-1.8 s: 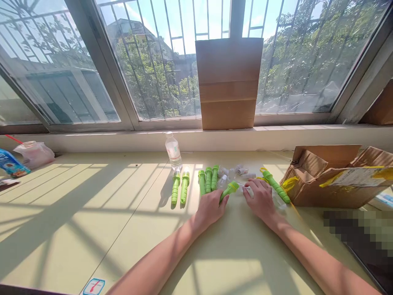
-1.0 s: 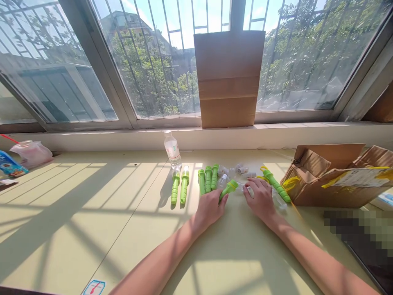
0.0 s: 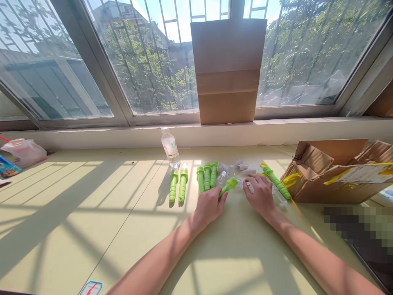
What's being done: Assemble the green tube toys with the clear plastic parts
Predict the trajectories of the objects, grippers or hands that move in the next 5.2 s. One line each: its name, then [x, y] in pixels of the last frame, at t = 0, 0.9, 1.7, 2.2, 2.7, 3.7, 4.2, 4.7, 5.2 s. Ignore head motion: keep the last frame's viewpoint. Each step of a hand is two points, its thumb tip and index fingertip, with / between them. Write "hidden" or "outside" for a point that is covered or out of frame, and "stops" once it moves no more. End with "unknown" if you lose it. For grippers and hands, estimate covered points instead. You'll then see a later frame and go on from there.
green ribbed tube toy: [227, 187] [227, 188] [228, 189] [228, 189] [229, 192] [231, 194] [229, 189] [229, 189] [232, 194]
small translucent plastic insert: [241, 166] [241, 166] [241, 166] [253, 169] [259, 178] [250, 183] [245, 178] [244, 179] [249, 188]
left hand: [226, 194]/[224, 197] [226, 195]/[225, 196] [226, 195]/[224, 197] [227, 195]/[225, 198] [228, 197]/[226, 197] [230, 199]/[228, 200] [229, 197]/[227, 196] [229, 196]/[227, 196] [231, 201]/[228, 201]
right hand: [246, 182]/[244, 184] [245, 175]/[242, 177] [246, 175]/[240, 174] [253, 174]/[248, 166] [257, 179]/[258, 173] [255, 185]/[257, 171] [253, 189]/[255, 181] [259, 185]/[257, 178] unknown

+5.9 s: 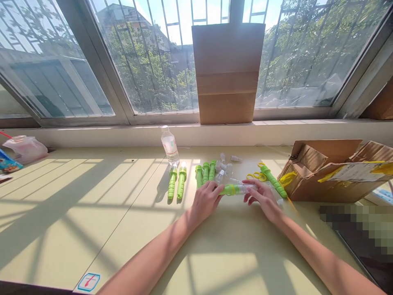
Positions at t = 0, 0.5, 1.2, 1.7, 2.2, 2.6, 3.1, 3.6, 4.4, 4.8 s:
green ribbed tube toy: [226, 190] [227, 192] [228, 190] [228, 191] [228, 191] [227, 190] [229, 193] [227, 191] [230, 193] [226, 202]
left hand: [222, 193]/[223, 189] [218, 191]/[224, 189] [226, 195]/[227, 186] [223, 193]/[226, 190] [218, 193]/[227, 190] [218, 192]/[225, 191] [217, 194]/[227, 191] [218, 191]/[225, 189] [224, 197]/[227, 191] [232, 211]/[224, 213]
right hand: [247, 187]/[242, 183] [245, 186]/[242, 200] [240, 192]/[238, 189] [247, 189]/[243, 185] [245, 185]/[240, 187] [242, 189]/[239, 184] [243, 187]/[246, 199] [236, 197]/[237, 190] [252, 190]/[243, 183] [255, 191]/[244, 188]

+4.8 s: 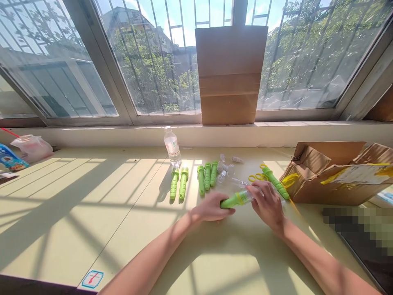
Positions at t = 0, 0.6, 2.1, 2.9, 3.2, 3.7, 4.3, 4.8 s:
left hand: [234, 212]/[226, 214] [234, 220]/[218, 218] [222, 211]/[218, 213] [232, 225]/[219, 225] [231, 222]/[223, 220] [220, 206]/[220, 205] [229, 215]/[222, 217] [233, 221]/[224, 219]
right hand: [257, 192]/[246, 189] [255, 192]/[249, 193] [258, 196]/[252, 197] [251, 188]/[257, 200] [253, 188]/[253, 194] [255, 203]/[252, 204] [255, 192]/[251, 196] [256, 196]/[251, 197]

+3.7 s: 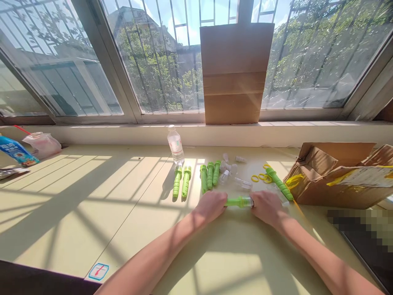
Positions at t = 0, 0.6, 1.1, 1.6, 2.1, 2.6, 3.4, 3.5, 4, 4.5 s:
left hand: [222, 205]/[223, 204] [231, 214]/[224, 216] [235, 221]/[226, 218] [224, 207]/[224, 205] [239, 228]/[223, 224] [229, 217]/[226, 219] [220, 201]/[220, 201] [219, 200]/[220, 201] [225, 210]/[223, 213] [220, 205]/[221, 204]
right hand: [258, 204]/[255, 204] [258, 192]/[254, 196] [259, 196]/[254, 197] [258, 203]/[254, 204] [254, 189]/[257, 199] [259, 197]/[254, 198] [257, 203]/[255, 206] [256, 202]/[254, 206] [257, 191]/[253, 194] [257, 199]/[253, 199]

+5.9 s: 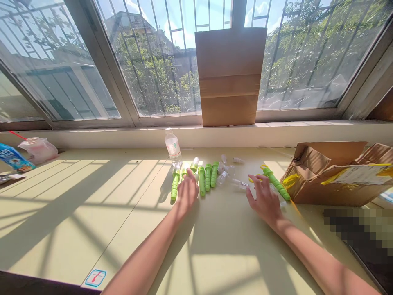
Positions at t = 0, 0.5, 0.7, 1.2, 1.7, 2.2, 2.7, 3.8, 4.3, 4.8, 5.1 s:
green ribbed tube toy: [192, 171] [191, 173] [190, 173] [190, 186] stops
green ribbed tube toy: [201, 181] [201, 181] [201, 181] [201, 173] [209, 173] [216, 172] [229, 180] [231, 188] stops
green tube toy with clear cap: [183, 175] [180, 183] stops
small yellow ring: [252, 179] hidden hidden hidden hidden hidden hidden [251, 178] [245, 186] stops
left hand: [198, 191]/[197, 175] [197, 184]/[197, 179] [196, 183]/[196, 181] [202, 184]/[202, 183] unknown
right hand: [251, 187]/[249, 177] [251, 188]/[248, 179] [250, 188]/[247, 179] [249, 189]/[246, 181] [250, 189]/[247, 182] [248, 188]/[246, 183] [247, 187]/[244, 182] [247, 185]/[246, 188] [247, 188]/[243, 189] [246, 187]/[244, 183] [244, 189]/[243, 181]

